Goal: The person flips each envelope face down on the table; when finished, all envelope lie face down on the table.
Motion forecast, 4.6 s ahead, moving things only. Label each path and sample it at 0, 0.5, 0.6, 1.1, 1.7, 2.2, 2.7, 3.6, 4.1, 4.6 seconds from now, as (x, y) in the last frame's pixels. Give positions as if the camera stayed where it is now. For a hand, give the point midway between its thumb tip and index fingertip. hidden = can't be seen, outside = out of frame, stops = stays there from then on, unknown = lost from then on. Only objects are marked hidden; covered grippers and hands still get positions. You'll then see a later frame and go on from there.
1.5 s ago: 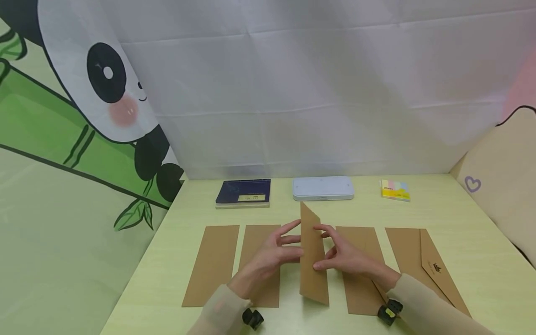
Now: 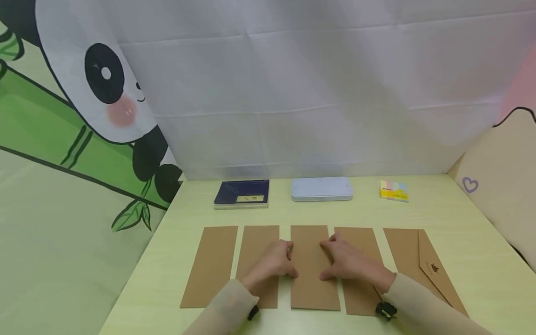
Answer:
left hand: (288, 262) (292, 257) (297, 257) (322, 271) (334, 280) (333, 281) (331, 279) (344, 277) (359, 261) (360, 252)
right hand: (312, 258) (317, 256) (322, 254) (353, 254) (363, 256) (365, 255) (367, 256) (372, 244) (366, 250) (360, 252)

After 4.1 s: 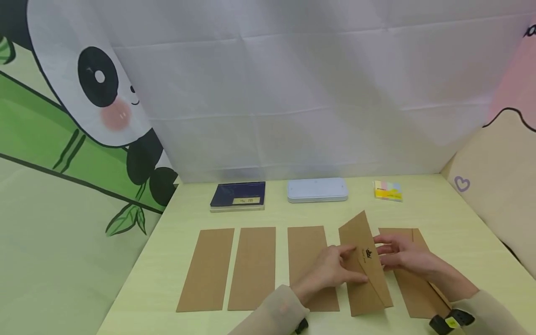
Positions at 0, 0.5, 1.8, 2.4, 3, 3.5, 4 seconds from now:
left hand: (355, 261) (356, 251) (341, 249) (335, 259) (335, 277) (337, 278) (368, 278)
right hand: (362, 250) (356, 252) (362, 249) (362, 255) (362, 260) (363, 261) (387, 254)

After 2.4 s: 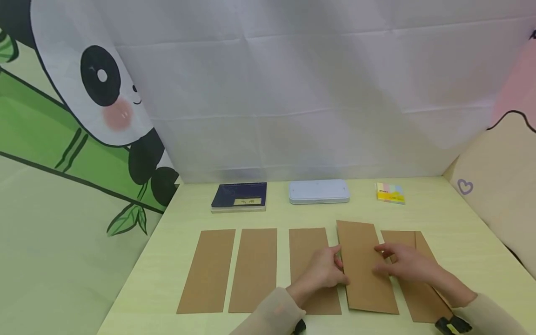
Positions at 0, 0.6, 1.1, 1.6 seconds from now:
left hand: (337, 262) (337, 279) (339, 281) (370, 280)
right hand: (364, 258) (364, 262) (365, 263) (389, 257)

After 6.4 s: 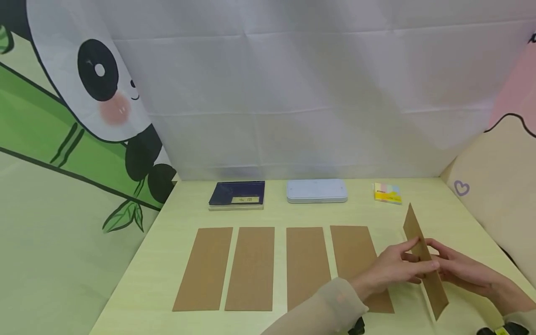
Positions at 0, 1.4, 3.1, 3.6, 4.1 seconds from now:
brown paper envelope: (425, 262) (419, 268) (417, 274) stops
left hand: (419, 248) (395, 262) (392, 286) (393, 287) unknown
right hand: (415, 250) (414, 256) (414, 261) (414, 263) unknown

